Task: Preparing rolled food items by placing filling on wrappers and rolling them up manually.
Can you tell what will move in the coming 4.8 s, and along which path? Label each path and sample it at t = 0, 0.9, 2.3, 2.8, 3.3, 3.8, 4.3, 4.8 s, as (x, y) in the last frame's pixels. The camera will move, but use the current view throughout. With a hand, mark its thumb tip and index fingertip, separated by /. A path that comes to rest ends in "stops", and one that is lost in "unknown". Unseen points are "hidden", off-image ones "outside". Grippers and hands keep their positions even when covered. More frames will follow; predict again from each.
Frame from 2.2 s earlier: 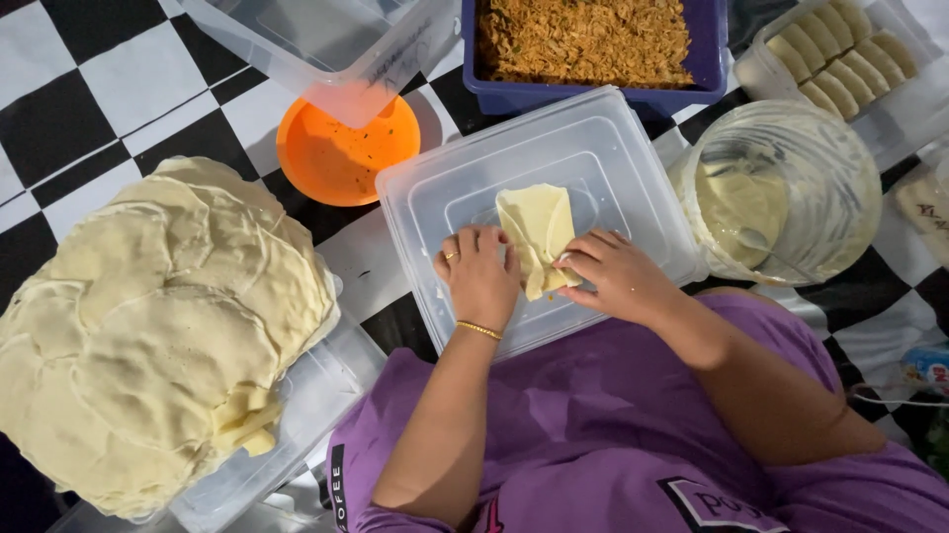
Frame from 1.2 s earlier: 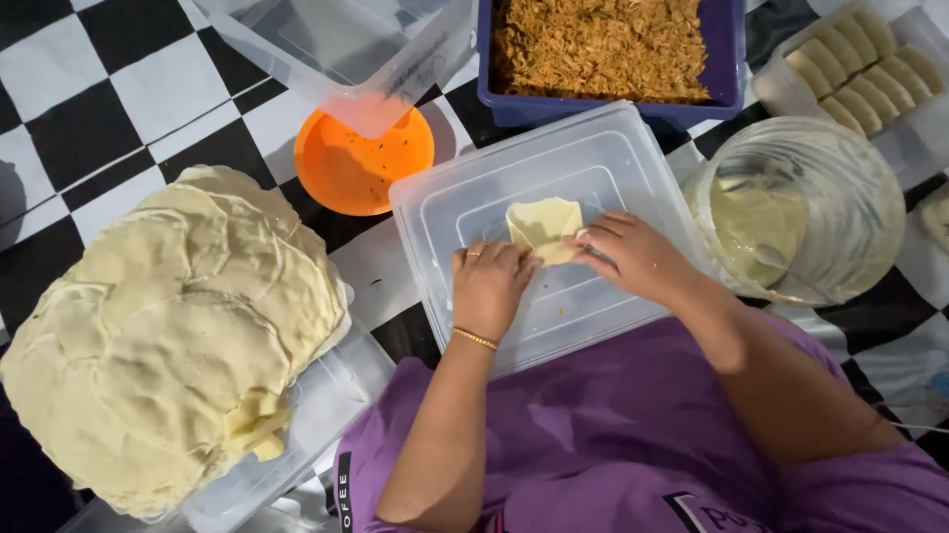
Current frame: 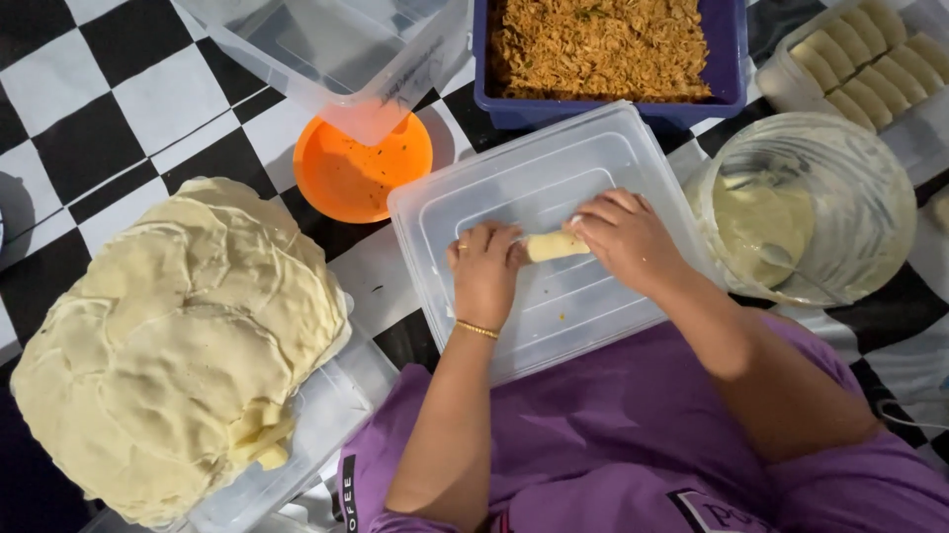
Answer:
pale rolled pastry: (556, 244) (532, 266) (586, 283) outside (876, 164) (876, 154) (894, 156) (894, 156)
left hand: (523, 249)/(521, 239) (473, 254)/(535, 238) (562, 294)/(542, 251) (403, 269)/(397, 246) (423, 270)/(406, 269) (454, 249)/(453, 236) (443, 238)/(426, 216) (444, 255)/(387, 242)
right hand: (578, 239)/(582, 236) (530, 323)/(530, 234) (574, 301)/(586, 269) (939, 122)/outside (843, 170)/(866, 188) (873, 127)/(882, 143) (632, 100)/(636, 81) (900, 208)/(890, 216)

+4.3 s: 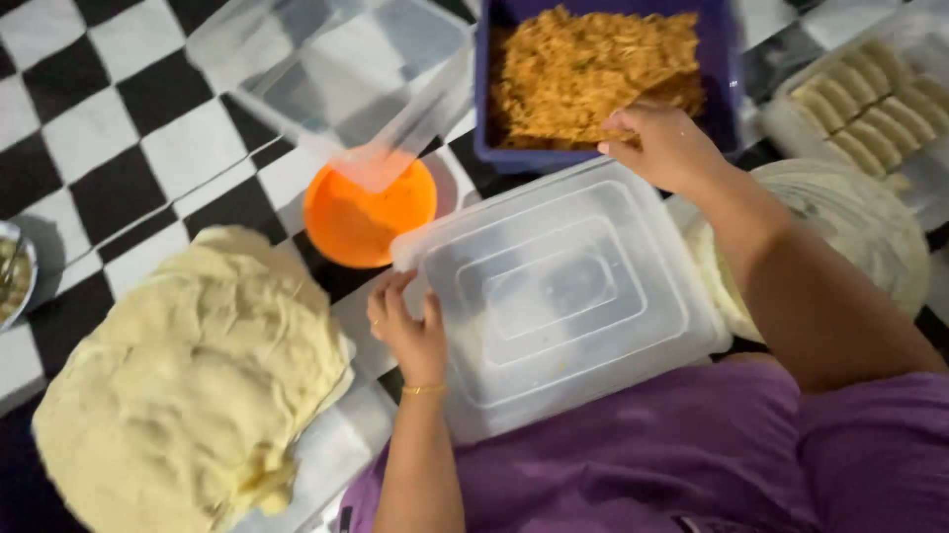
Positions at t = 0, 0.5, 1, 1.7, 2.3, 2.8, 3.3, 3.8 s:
translucent rectangular plastic lid: (556, 296) (536, 293) (509, 325) (524, 316) (531, 331) (542, 332) (543, 331) (531, 333)
purple tub of shredded filling: (608, 74) (608, 74) (608, 74) (572, 73) (509, 129) (520, 142) stops
round clear tub of batter: (813, 249) (784, 234) (723, 241) (756, 241) (756, 241) (760, 262) (892, 180) (892, 180)
clear container partly filled with rolls: (875, 111) (875, 111) (875, 111) (875, 111) (875, 111) (875, 111) (911, 134) (902, 154)
left hand: (432, 297)/(413, 276) (435, 309)/(378, 298) (403, 339)/(358, 311) (431, 320)/(373, 305) (443, 309)/(382, 294) (439, 309)/(392, 285) (430, 301)/(387, 288) (418, 303)/(379, 291)
right hand: (610, 147)/(613, 127) (899, 232)/(890, 239) (814, 217)/(823, 213) (447, 146)/(467, 160) (407, 240)/(424, 214) (854, 261)/(841, 280) (905, 236)/(919, 241) (905, 269)/(906, 271)

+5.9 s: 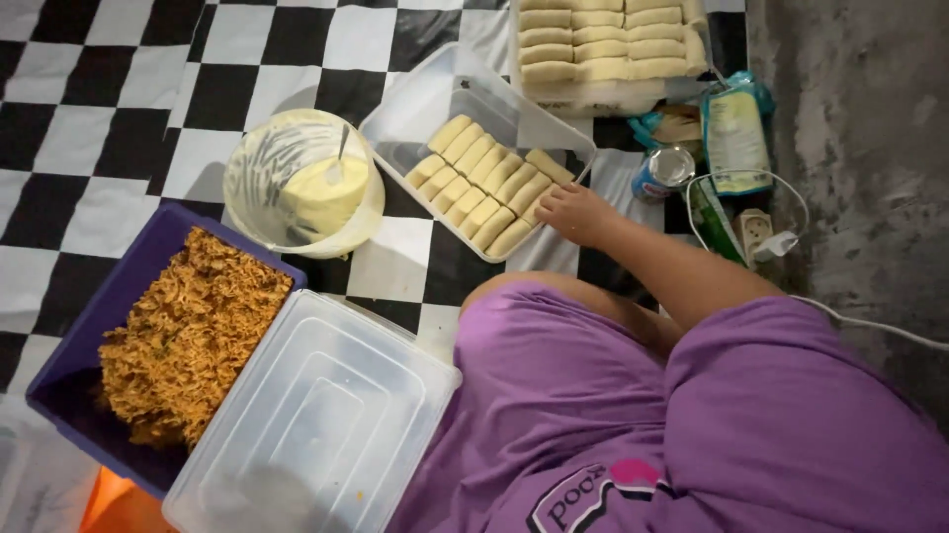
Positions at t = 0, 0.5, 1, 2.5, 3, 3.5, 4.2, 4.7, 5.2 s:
translucent rectangular plastic lid: hidden hidden (347, 452) (355, 442) (319, 421) stops
round clear tub of batter: (304, 184) (304, 184) (304, 184) (322, 218) (364, 235) (403, 251) (373, 233) stops
clear container partly filled with rolls: (479, 152) (541, 171) (620, 215) (549, 205) stops
thin round pale wrapper: hidden hidden hidden hidden hidden outside outside outside (302, 486)
right hand: (549, 214)/(548, 213) (601, 212)/(603, 210) (590, 284)/(591, 276) (395, 220)/(404, 215) unknown

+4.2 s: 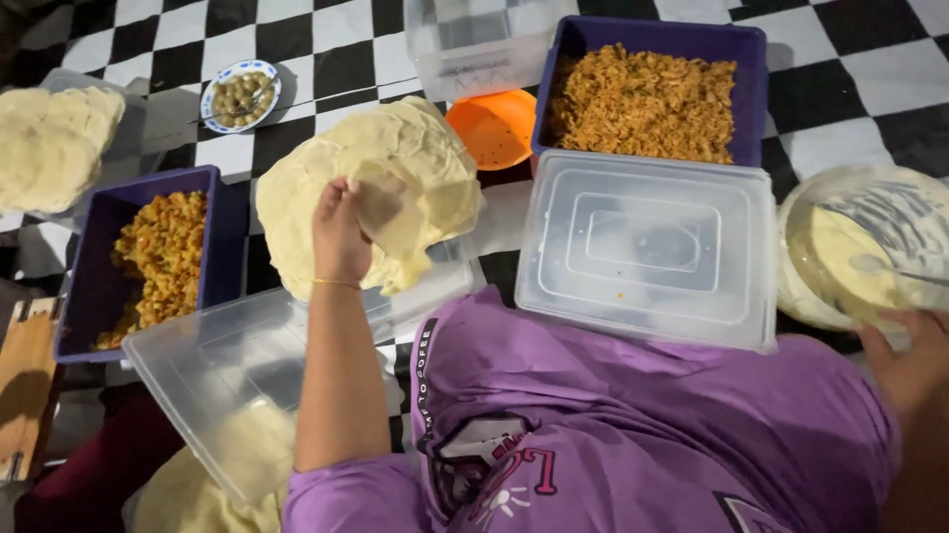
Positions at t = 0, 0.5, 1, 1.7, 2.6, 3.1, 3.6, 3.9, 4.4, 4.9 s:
thin round pale wrapper: (389, 207) (638, 264) (765, 269) (720, 262) (678, 194) (667, 205) (676, 203) stops
pinch of orange shredded filling: hidden hidden hidden hidden hidden hidden hidden (685, 106) (698, 188) (674, 230)
left hand: (351, 187)/(354, 184) (612, 202)/(621, 207) (507, 233)/(505, 233) (412, 249)/(405, 236) (638, 176)/(636, 173) (631, 264)/(622, 260) (624, 189)/(627, 173) (623, 177)/(624, 164) (635, 195)/(636, 184) (652, 235)/(648, 228)
right hand: (865, 333)/(885, 323) (611, 239)/(635, 181) (767, 246)/(768, 244) (734, 244)/(739, 247) (728, 189)/(727, 187) (716, 265)/(705, 266) (689, 112)/(685, 100) (674, 118)/(682, 99) (696, 200)/(694, 190) (693, 222)/(692, 213)

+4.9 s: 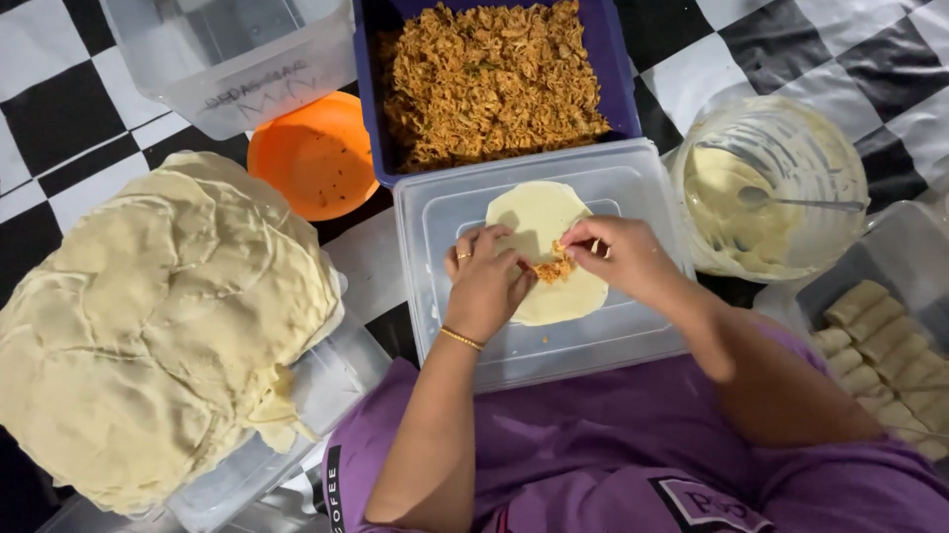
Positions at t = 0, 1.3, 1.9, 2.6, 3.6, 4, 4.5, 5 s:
metal spoon: (796, 201) (796, 201) (796, 201) (796, 201) (796, 201) (796, 201) (789, 215) (731, 255)
pinch of orange shredded filling: (553, 266) (545, 288) (552, 282) (554, 273) (558, 281) (563, 273) (548, 278) (548, 278)
left hand: (532, 276)/(524, 268) (536, 286)/(529, 281) (539, 304)/(518, 282) (562, 283)/(548, 277) (547, 298)/(539, 277) (556, 291)/(549, 280) (527, 287)/(520, 284) (509, 269)/(514, 263)
right hand: (571, 255)/(566, 245) (550, 280)/(557, 274) (588, 277)/(582, 259) (570, 280)/(573, 272) (572, 296)/(564, 274) (630, 241)/(616, 224) (808, 221)/(809, 221) (738, 261)/(751, 261)

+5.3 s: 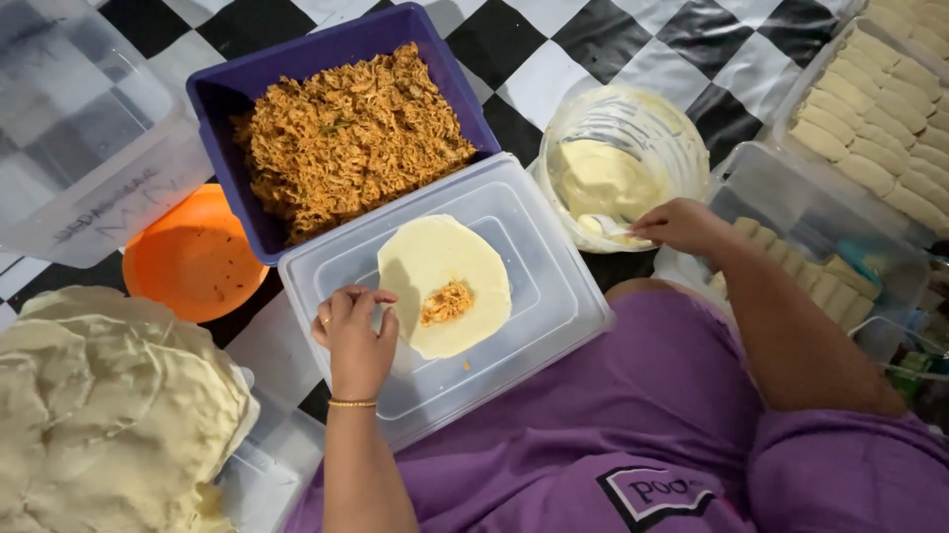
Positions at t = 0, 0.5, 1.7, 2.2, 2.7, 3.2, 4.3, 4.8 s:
metal spoon: (615, 230) (529, 246) (576, 237) stops
thin round pale wrapper: (445, 286) (445, 286) (424, 270) (424, 271) (418, 271) (426, 265) (418, 268) (417, 271)
pinch of orange shredded filling: (446, 303) (446, 303) (436, 284) hidden hidden hidden hidden hidden
left hand: (391, 313)/(393, 306) (395, 325)/(396, 316) (403, 321)/(393, 322) (398, 332)/(381, 326) (414, 327)/(408, 330) (461, 341)/(440, 300) (455, 342)/(440, 301) (425, 324)/(407, 299)
right hand: (638, 234)/(637, 229) (570, 258)/(562, 246) (467, 301)/(455, 278) (417, 330)/(411, 313) (460, 308)/(440, 279) (462, 293)/(460, 288) (437, 252)/(446, 244) (444, 317)/(437, 296)

